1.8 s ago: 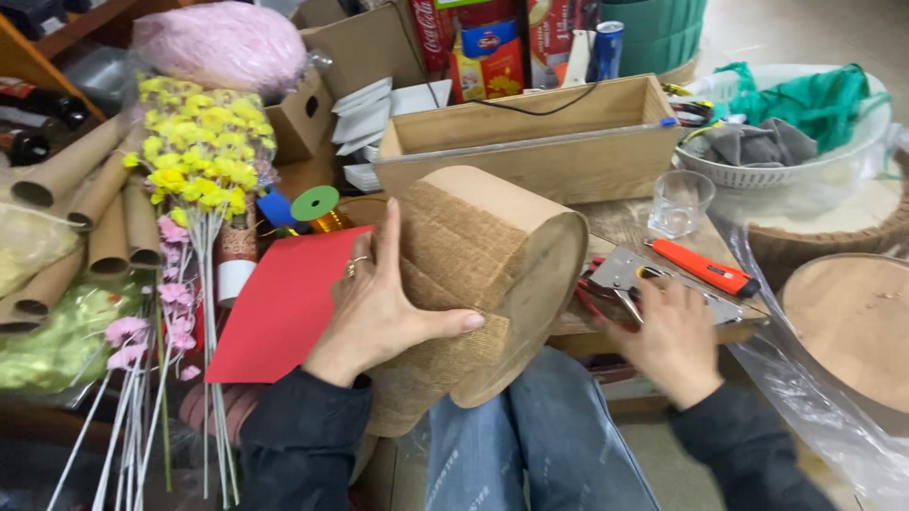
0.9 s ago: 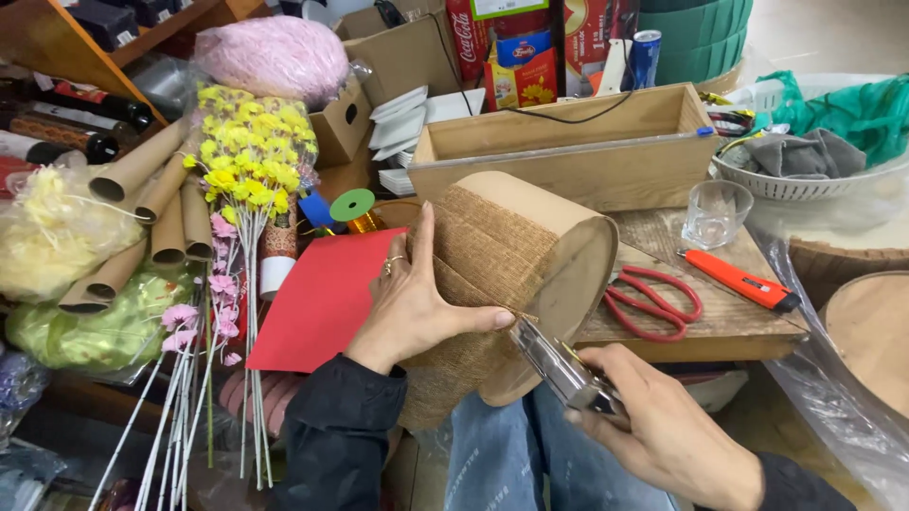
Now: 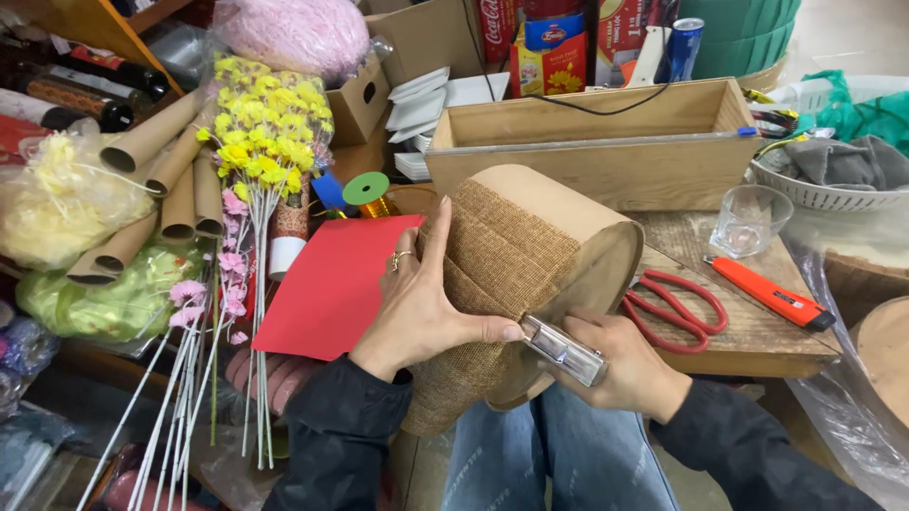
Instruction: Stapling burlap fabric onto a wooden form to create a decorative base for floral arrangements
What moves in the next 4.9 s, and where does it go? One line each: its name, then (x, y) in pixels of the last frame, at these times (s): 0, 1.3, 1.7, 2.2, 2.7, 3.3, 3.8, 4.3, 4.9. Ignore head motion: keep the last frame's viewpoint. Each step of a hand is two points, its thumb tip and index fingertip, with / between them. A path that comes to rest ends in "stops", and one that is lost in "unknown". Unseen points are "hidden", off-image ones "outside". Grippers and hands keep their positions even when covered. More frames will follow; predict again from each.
round wooden form: (540, 281) (577, 313) (575, 295) (556, 291) (544, 291) (562, 307) (499, 269) (492, 250) (479, 278)
pleated burlap piece: (497, 270) (639, 239) (630, 210) (620, 221) (614, 217) (623, 216) (520, 227) (522, 231) (519, 220)
metal staple gun: (565, 351) (861, 406) (784, 400) (598, 345) (582, 322) (581, 342) (737, 329) (737, 317) (737, 317)
left hand: (518, 340)/(441, 198) (560, 254)/(550, 237) (580, 261)/(573, 252) (554, 288)/(577, 258) (535, 274)/(575, 251) (531, 275)/(572, 242) (415, 228)/(449, 198) (432, 228)/(450, 191) (453, 267)/(424, 211)
right hand: (542, 365)/(556, 352) (892, 431)/(844, 403) (762, 428)/(750, 387) (590, 382)/(620, 343) (586, 354)/(610, 341) (573, 366)/(598, 345) (707, 361)/(741, 347) (649, 263)/(640, 247) (608, 243)/(633, 196)

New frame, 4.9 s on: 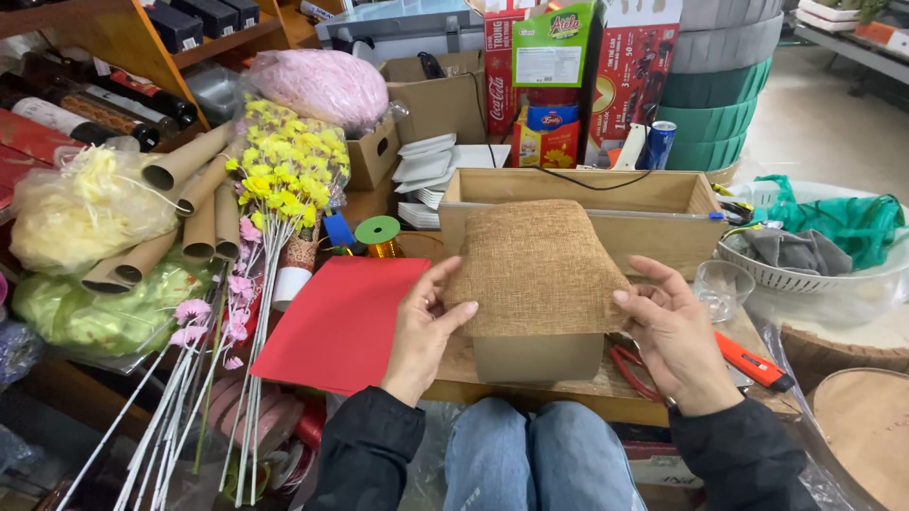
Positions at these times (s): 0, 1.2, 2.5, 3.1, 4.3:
round wooden form: (537, 295) (537, 295) (547, 322) (539, 320) (542, 303)
pleated burlap piece: (537, 273) (540, 289) (543, 301) (540, 295) (528, 273)
left hand: (478, 308)/(456, 257) (479, 326)/(476, 330) (470, 347)/(457, 347) (462, 340)/(454, 336) (451, 297)/(450, 294)
right hand: (612, 298)/(631, 261) (622, 329)/(617, 327) (632, 336)/(635, 341) (628, 330)/(635, 343) (598, 314)/(597, 323)

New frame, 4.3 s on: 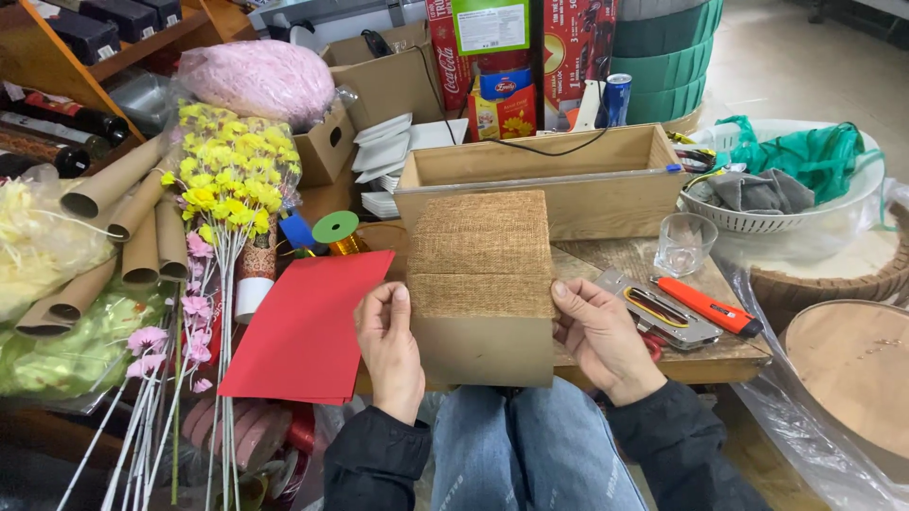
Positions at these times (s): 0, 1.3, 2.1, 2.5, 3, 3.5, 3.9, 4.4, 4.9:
round wooden form: (480, 291) (510, 284) (512, 284) (511, 287) (507, 281) (507, 278) (504, 278) (514, 277) (518, 277)
pleated burlap piece: (480, 255) (494, 249) (499, 248) (494, 249) (492, 245) (489, 243) (484, 246) (500, 239) (506, 239)
metal staple gun: (660, 312) (660, 312) (660, 312) (621, 303) (588, 338) (565, 322) (552, 320) (635, 344) (581, 288)
left hand: (403, 291)/(402, 288) (518, 314)/(409, 240) (530, 317)/(412, 240) (532, 318)/(411, 240) (516, 311)/(408, 239) (515, 313)/(405, 244) (515, 321)/(403, 248) (531, 300)/(417, 237) (545, 304)/(420, 240)
right hand: (556, 287)/(557, 296) (506, 300)/(502, 314) (566, 300)/(572, 292) (608, 360)/(647, 326) (618, 379)/(598, 341) (580, 356)/(577, 336) (544, 335)/(565, 330) (616, 373)/(603, 354) (572, 320)/(584, 309)

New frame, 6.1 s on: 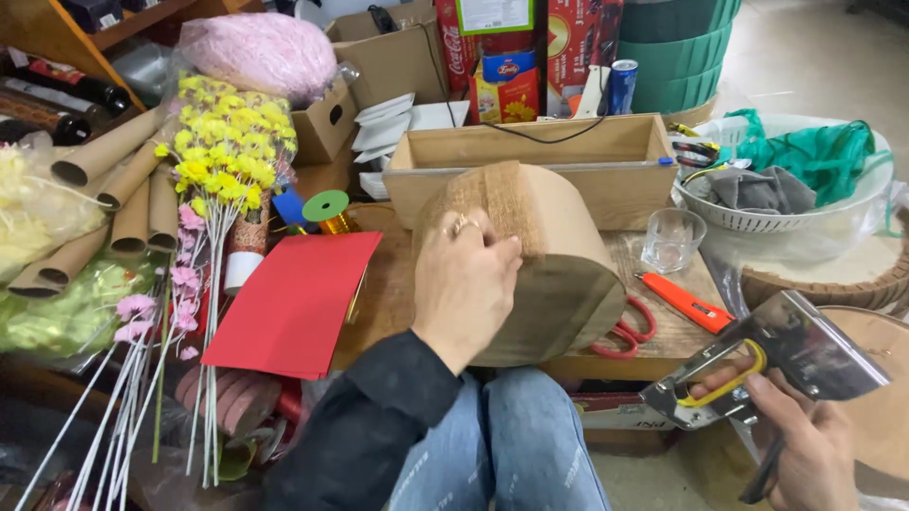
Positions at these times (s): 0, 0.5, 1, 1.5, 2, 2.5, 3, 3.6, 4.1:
round wooden form: (523, 265) (512, 264) (506, 260) (497, 257) (506, 260) (496, 263) (489, 264) (429, 296) (435, 295)
pleated burlap piece: (476, 213) (467, 217) (459, 215) (454, 215) (465, 212) (457, 218) (446, 220) (349, 278) (350, 275)
metal staple gun: (767, 369) (596, 342) (539, 317) (533, 304) (541, 319) (526, 314) (554, 354) (653, 277) (688, 335)
left hand: (513, 259)/(504, 264) (504, 269)/(522, 248) (479, 291)/(524, 256) (479, 298)/(519, 252) (491, 300)/(540, 246) (501, 304)/(538, 239) (473, 306)/(512, 251) (353, 352)/(362, 311) (354, 354)/(368, 309)
right hand: (751, 379)/(722, 372) (584, 389)/(603, 363) (541, 358)/(562, 323) (533, 336)/(557, 327) (533, 351)/(555, 322) (526, 340)/(540, 322) (545, 386)/(559, 352) (633, 326)/(668, 304) (517, 207)/(514, 193)

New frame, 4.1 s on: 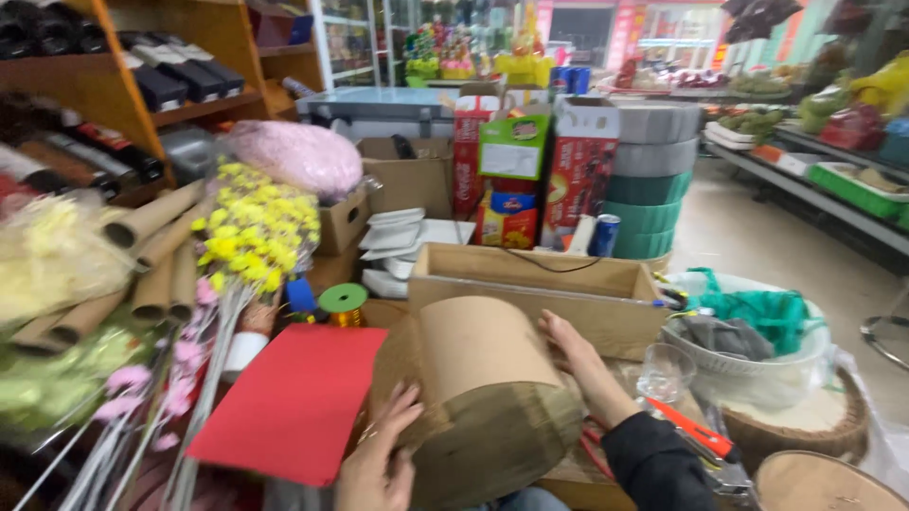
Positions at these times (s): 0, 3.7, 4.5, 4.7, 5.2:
round wooden form: (477, 400) hidden hidden (479, 360) (479, 360)
left hand: (396, 456)/(421, 408) outside outside outside outside

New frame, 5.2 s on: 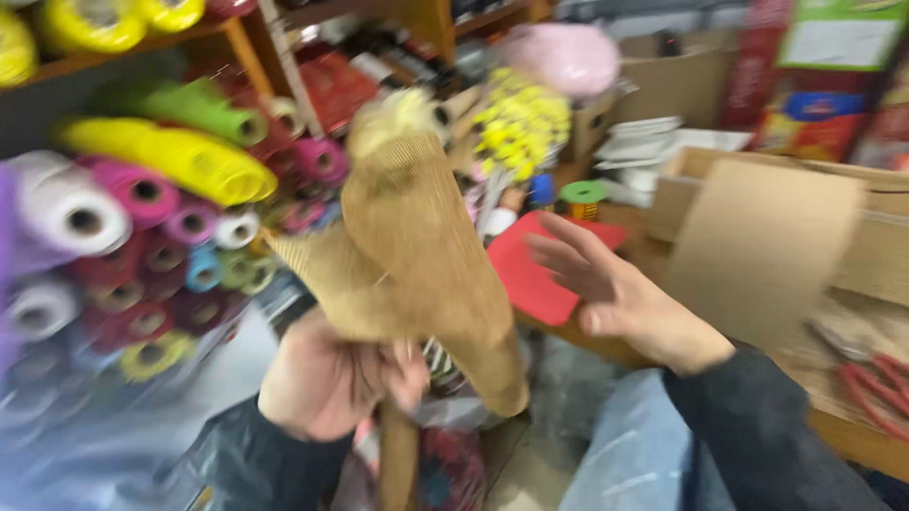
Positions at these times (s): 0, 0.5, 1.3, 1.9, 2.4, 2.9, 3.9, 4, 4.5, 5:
long burlap sheet: (419, 263) (643, 391) (761, 256) (740, 307) (751, 366) (763, 413) (762, 428) (765, 433) (762, 437) (774, 449)
left hand: (361, 317)/(403, 352) (597, 335)/(634, 336) (684, 163)/(668, 160) (676, 252)/(668, 243) (661, 329)/(649, 316) (662, 372)/(651, 351) (627, 357)/(621, 323) (619, 366)/(613, 322) (607, 379)/(606, 352) (635, 340)/(628, 336)
right hand: (597, 325)/(541, 224) outside/(784, 424) (880, 222)/outside (832, 301)/(864, 284) (856, 372)/(891, 359) (867, 429)/(907, 417) outside outside outside outside

